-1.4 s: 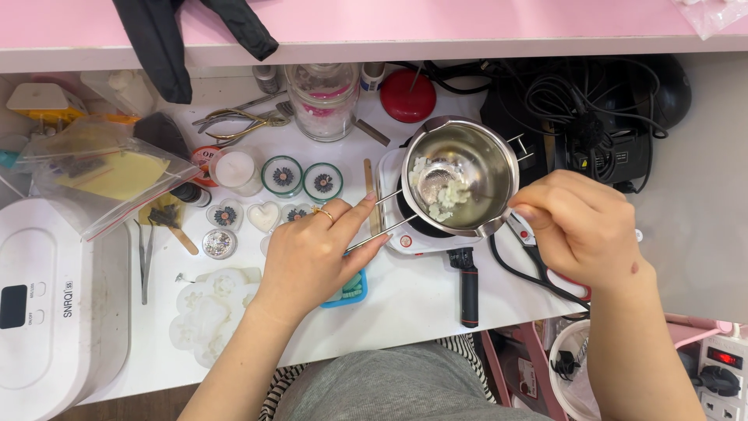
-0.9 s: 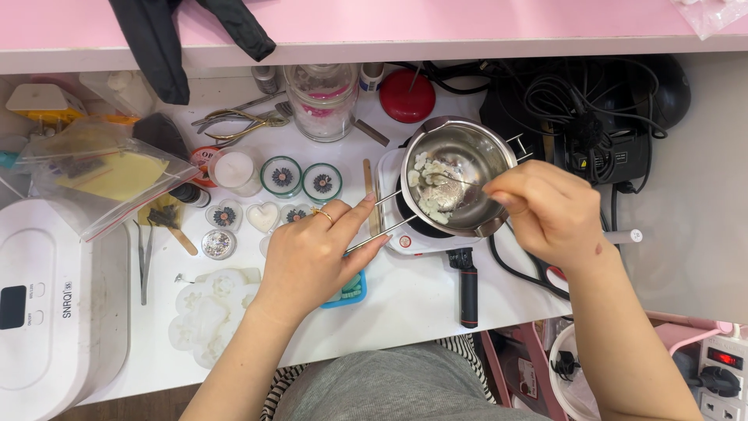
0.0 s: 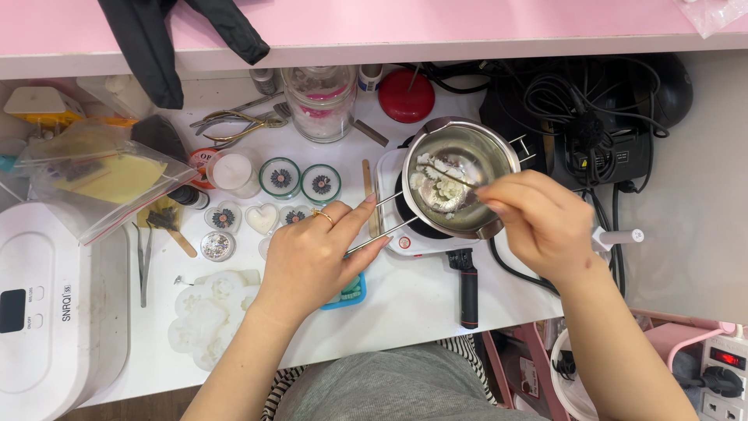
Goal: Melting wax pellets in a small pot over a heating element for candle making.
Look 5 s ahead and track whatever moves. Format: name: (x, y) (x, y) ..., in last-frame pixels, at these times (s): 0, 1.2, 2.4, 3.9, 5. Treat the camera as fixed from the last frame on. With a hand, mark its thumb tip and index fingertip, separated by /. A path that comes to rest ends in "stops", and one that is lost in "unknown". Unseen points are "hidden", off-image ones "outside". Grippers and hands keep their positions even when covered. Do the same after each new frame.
thin metal stirring spoon: (456, 179) (495, 193) (474, 185) (468, 209) (470, 197)
right hand: (490, 195)/(488, 190) (538, 186)/(533, 186) (499, 194)/(500, 192) (478, 209)/(481, 207) (489, 209)/(486, 202)

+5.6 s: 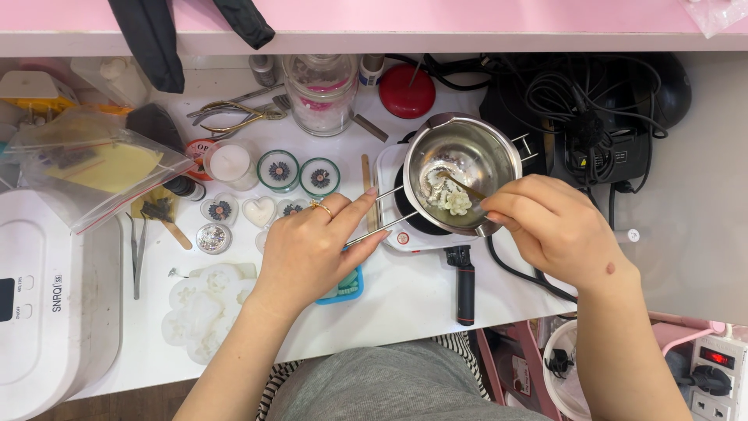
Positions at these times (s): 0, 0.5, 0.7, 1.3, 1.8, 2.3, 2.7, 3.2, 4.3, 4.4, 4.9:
thin metal stirring spoon: (470, 191) (473, 190) (473, 190) (473, 190) (479, 191) (483, 216) (486, 194) (522, 201) (494, 189) (493, 190) (495, 195)
right hand: (504, 213)/(489, 203) (505, 211)/(491, 201) (507, 212)/(492, 202) (503, 208)/(491, 199) (513, 202)/(511, 197) (506, 211)/(507, 209) (512, 188)/(510, 187) (552, 188)/(554, 196) (524, 188)/(522, 191) (521, 190)/(520, 192) (517, 192)/(517, 197)

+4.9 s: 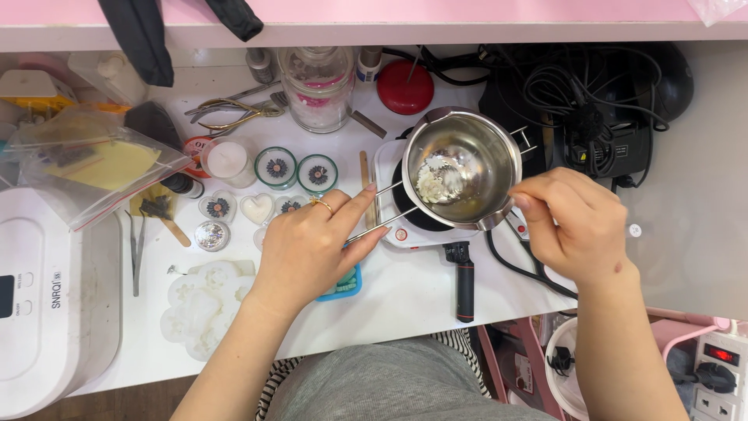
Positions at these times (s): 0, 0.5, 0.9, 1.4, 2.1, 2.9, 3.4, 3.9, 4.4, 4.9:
thin metal stirring spoon: (496, 191) (498, 187) (490, 188) (486, 191) (484, 195) (486, 197) (482, 188) (478, 186) stops
right hand: (518, 187)/(518, 192) (523, 183)/(526, 186) (511, 186)/(513, 188) (507, 191)/(509, 194) (501, 197)/(503, 198) (502, 201)/(506, 202) (507, 198)/(509, 198) (502, 194)/(501, 194) stops

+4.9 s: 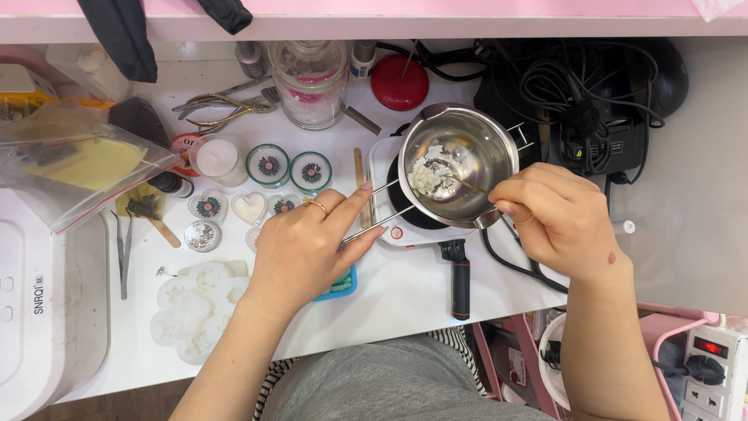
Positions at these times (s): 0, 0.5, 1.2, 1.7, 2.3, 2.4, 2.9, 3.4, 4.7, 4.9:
thin metal stirring spoon: (472, 187) (472, 190) (475, 184) (475, 182) (471, 188) (475, 189) (479, 200) (480, 204) (485, 186) (491, 195)
right hand: (497, 197)/(499, 198) (499, 203)/(500, 201) (502, 196)/(502, 196) (500, 196)/(502, 196) (496, 200)/(497, 199) (496, 198)/(498, 196) (496, 204)/(500, 203) (499, 209)/(499, 205) (526, 178)/(518, 179) (517, 189)/(512, 193)

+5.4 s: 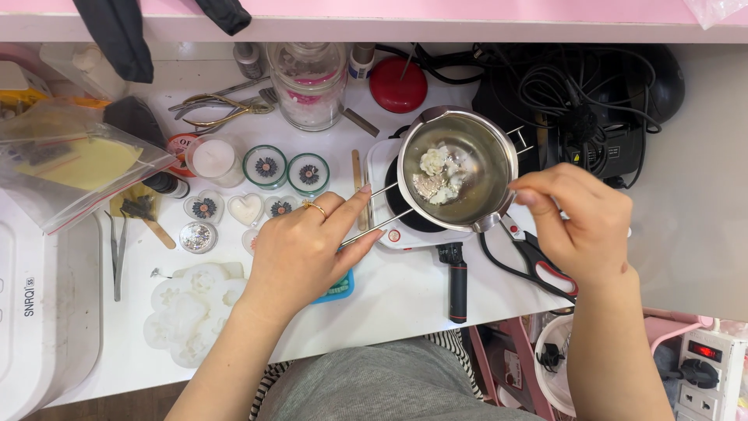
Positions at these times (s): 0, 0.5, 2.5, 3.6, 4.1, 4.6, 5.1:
thin metal stirring spoon: (496, 187) (484, 194) (487, 175) (487, 173) (483, 173) (483, 183) (485, 180)
right hand: (525, 183)/(519, 185) (512, 192)/(508, 191) (524, 176)/(522, 178) (532, 174)/(526, 178) (522, 178)/(517, 180) (517, 185)/(511, 186) (527, 183)/(521, 185)

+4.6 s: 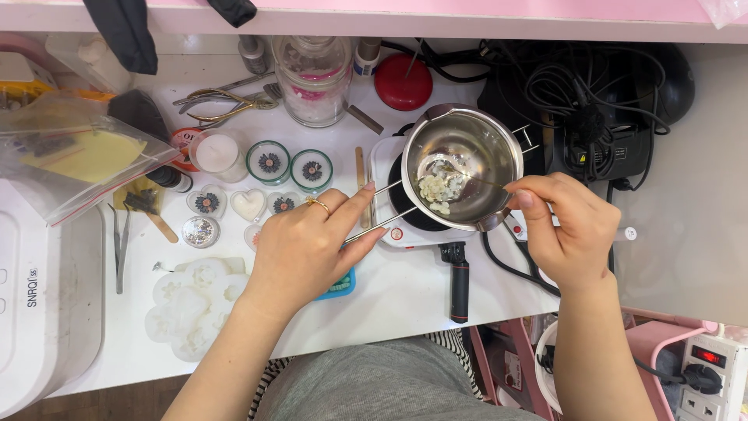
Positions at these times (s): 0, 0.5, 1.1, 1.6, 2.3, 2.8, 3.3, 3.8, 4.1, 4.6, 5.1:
thin metal stirring spoon: (489, 182) (490, 180) (491, 180) (492, 180) (487, 172) (491, 182) (487, 181) (483, 175) (504, 187) (500, 214) (521, 173)
right hand: (523, 185)/(517, 186) (533, 183)/(527, 185) (535, 182)/(529, 186) (532, 185)/(527, 187) (525, 181)/(522, 183) (524, 183)/(521, 185) (521, 186)/(518, 190) (521, 182)/(517, 185) (534, 179)/(530, 184) (534, 196)/(527, 199) (558, 176)/(552, 182)

